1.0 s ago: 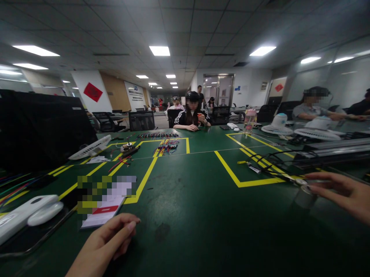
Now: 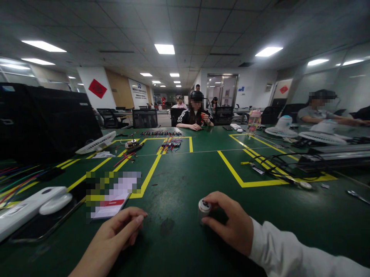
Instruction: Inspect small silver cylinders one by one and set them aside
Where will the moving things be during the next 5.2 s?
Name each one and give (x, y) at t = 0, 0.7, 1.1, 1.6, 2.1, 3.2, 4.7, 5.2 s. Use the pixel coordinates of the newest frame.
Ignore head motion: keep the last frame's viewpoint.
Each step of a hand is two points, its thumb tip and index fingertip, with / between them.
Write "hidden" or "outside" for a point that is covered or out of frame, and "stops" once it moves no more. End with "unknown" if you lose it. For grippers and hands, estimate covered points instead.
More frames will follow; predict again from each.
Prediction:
small silver cylinder: (204, 212) (205, 209) (209, 210) (239, 203) (305, 194) (307, 196) (307, 196) (273, 194)
left hand: (142, 214)/(146, 218) (200, 192)/(204, 195) (199, 218)/(204, 216) (198, 217)/(203, 215) (188, 201)/(191, 194) unknown
right hand: (208, 221)/(204, 204) (207, 223)/(204, 207) (214, 220)/(209, 206) (241, 207)/(239, 194) (304, 195)/(308, 189) (255, 207)/(249, 202) unknown

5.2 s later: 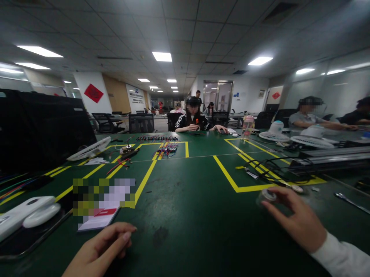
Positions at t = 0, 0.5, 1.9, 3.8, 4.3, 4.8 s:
small silver cylinder: (267, 199) (202, 221) (206, 222) (305, 204) (305, 204) (261, 210)
left hand: (131, 232)/(136, 230) (134, 232)/(140, 231) (195, 231)/(200, 230) (125, 226)/(129, 227) stops
right hand: (266, 205)/(270, 190) (205, 232)/(201, 214) (210, 235)/(205, 214) unknown

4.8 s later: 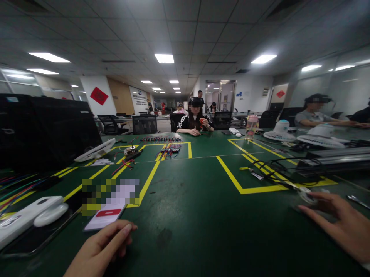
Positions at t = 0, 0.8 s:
small silver cylinder: (267, 212) (202, 221)
left hand: (131, 226)/(135, 229) (152, 220)/(155, 219)

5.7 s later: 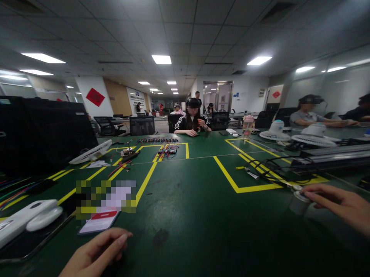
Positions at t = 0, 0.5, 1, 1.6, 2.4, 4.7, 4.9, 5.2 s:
small silver cylinder: (299, 203) (290, 199) (203, 222) (202, 220) (212, 217) (296, 198) stops
right hand: (310, 195)/(303, 190) (290, 206)/(291, 190) (208, 232)/(203, 216) (203, 234)/(200, 217) (215, 229)/(211, 212) (296, 188)/(293, 184) (304, 190)/(301, 187) (304, 191)/(299, 187)

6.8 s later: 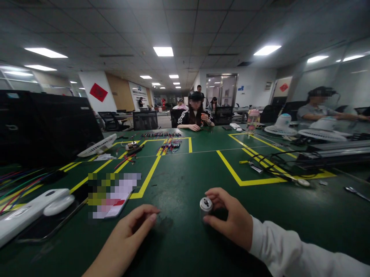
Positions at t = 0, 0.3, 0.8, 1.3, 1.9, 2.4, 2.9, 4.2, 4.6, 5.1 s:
small silver cylinder: (206, 210) (207, 209) (208, 208) (214, 204) (302, 192) (301, 194) (301, 194) (301, 194) (266, 192) (205, 207)
tiny metal nut: hidden hidden (191, 203) (195, 209) (199, 216) hidden hidden hidden hidden hidden
left hand: (158, 214)/(161, 213) (201, 203)/(205, 198) (191, 202)/(195, 204) (196, 216)/(201, 209) (139, 219)/(141, 220) (140, 216)/(143, 218) (143, 215)/(145, 219) (140, 216)/(143, 218) (143, 215)/(145, 217) (145, 215)/(148, 217)
right hand: (208, 220)/(205, 198) (208, 221)/(204, 201) (210, 219)/(207, 200) (217, 211)/(215, 194) (300, 194)/(309, 182) (202, 216)/(195, 212) (295, 181)/(294, 178) (311, 187)/(307, 182) (271, 197)/(271, 182) (208, 215)/(205, 200)

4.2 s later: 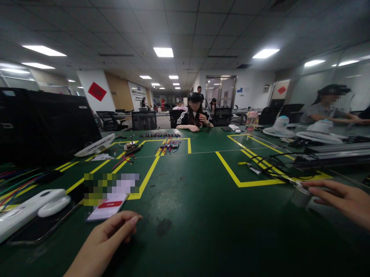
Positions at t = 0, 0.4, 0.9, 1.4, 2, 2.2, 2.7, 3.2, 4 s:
small silver cylinder: (300, 196) (265, 193) (204, 208) (205, 210) (206, 210) (209, 208) (260, 195) (295, 195) hidden
tiny metal nut: hidden hidden hidden hidden (195, 205) (196, 208) (199, 218) (199, 218) hidden
left hand: (138, 217)/(141, 219) (140, 216)/(143, 219) (143, 216)/(146, 218) (205, 204)/(208, 204) (196, 204)/(198, 206) (200, 217)/(203, 215) (186, 208)/(190, 205) (131, 218)/(133, 217) (132, 219)/(136, 218)
right hand: (309, 189)/(305, 184) (269, 198)/(270, 184) (207, 217)/(204, 202) (208, 218)/(205, 202) (209, 218)/(205, 200) (211, 214)/(207, 197) (261, 198)/(261, 184) (280, 201)/(284, 184) (273, 183)/(268, 178)

